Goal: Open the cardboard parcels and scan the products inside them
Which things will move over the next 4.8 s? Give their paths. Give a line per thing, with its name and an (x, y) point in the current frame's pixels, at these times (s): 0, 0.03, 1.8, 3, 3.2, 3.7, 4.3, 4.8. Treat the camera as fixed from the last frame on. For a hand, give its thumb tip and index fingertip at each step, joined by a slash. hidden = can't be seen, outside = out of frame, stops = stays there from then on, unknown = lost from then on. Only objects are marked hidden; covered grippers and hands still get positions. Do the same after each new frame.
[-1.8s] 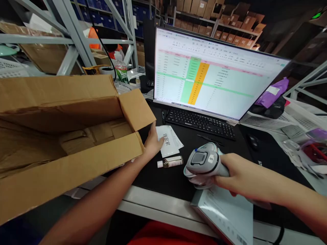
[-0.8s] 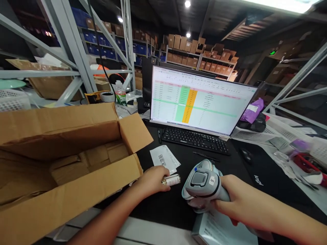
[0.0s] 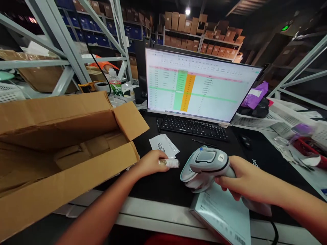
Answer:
gray handheld barcode scanner: (214, 163) (212, 163) (290, 181) stops
left hand: (167, 170)/(168, 164) (167, 169)/(168, 163) (169, 155)/(172, 150) (161, 148)/(158, 141) (161, 149)/(158, 142) (161, 149)/(159, 145) stops
right hand: (215, 181)/(216, 183) (214, 181)/(215, 182) (243, 143)/(246, 137) (242, 142)/(242, 137) (242, 142)/(243, 137) (224, 140)/(220, 133) (217, 140)/(212, 135) (218, 141)/(215, 132)

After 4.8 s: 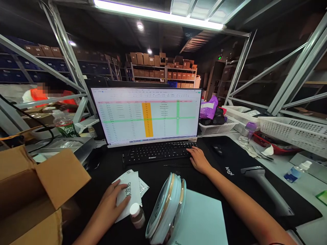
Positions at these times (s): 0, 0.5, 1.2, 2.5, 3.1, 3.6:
right hand: (192, 158)/(186, 149) (214, 151)/(215, 144) (216, 151)/(214, 145) (188, 149)/(182, 146) (179, 151)/(175, 145) (177, 153)/(174, 153)

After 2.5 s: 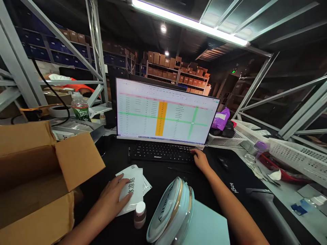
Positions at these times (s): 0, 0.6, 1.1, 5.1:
right hand: (195, 156)/(188, 151) (185, 156)/(181, 149) (183, 158)/(180, 158) unknown

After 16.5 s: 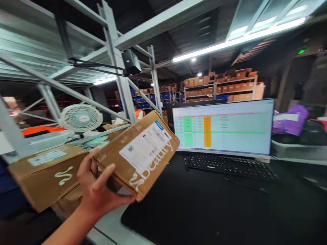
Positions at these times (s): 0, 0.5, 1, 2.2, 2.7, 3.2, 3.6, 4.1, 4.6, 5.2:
gray handheld barcode scanner: hidden hidden (276, 226) hidden hidden hidden outside hidden hidden hidden
black computer mouse: (317, 185) (317, 185) (317, 185) (317, 185) (309, 180) (309, 181) (312, 185) stops
slim black utility knife: (246, 186) (246, 186) (246, 186) (246, 186) (246, 186) (246, 186) (246, 186) (246, 180) (198, 224) (216, 205)
small taped cardboard Beauty parcel: (137, 155) (180, 188) (188, 199) (169, 193) (172, 193) (176, 193) (182, 190) (180, 193) (181, 194) (177, 196)
left hand: (133, 184)/(111, 163) (167, 212)/(163, 185) (171, 225)/(175, 199) (168, 222)/(174, 212) unknown

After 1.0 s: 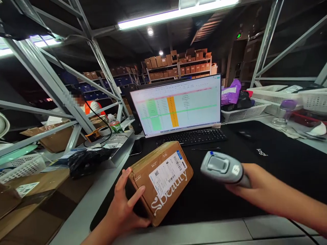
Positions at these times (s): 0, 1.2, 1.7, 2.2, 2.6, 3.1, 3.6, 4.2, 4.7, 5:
gray handheld barcode scanner: (226, 170) hidden hidden hidden (298, 152) hidden hidden hidden hidden hidden
slim black utility knife: (207, 149) (207, 149) (207, 149) (207, 149) (207, 149) (206, 146) (164, 203) (179, 178) (178, 157) (148, 169)
small taped cardboard Beauty parcel: (160, 181) (139, 184) (142, 183) (146, 182) (152, 176) (149, 180) (150, 181) (145, 185) (130, 191) (136, 182)
left hand: (149, 209)/(144, 188) (143, 210)/(146, 200) unknown
right hand: (229, 181)/(227, 181) (254, 134)/(259, 128) (240, 134)/(239, 131) (240, 134)/(240, 130) (214, 146)/(211, 144) (212, 150)/(210, 144) (203, 192)/(180, 193) (222, 174)/(196, 168) (190, 157)/(185, 150) (171, 158)/(168, 157)

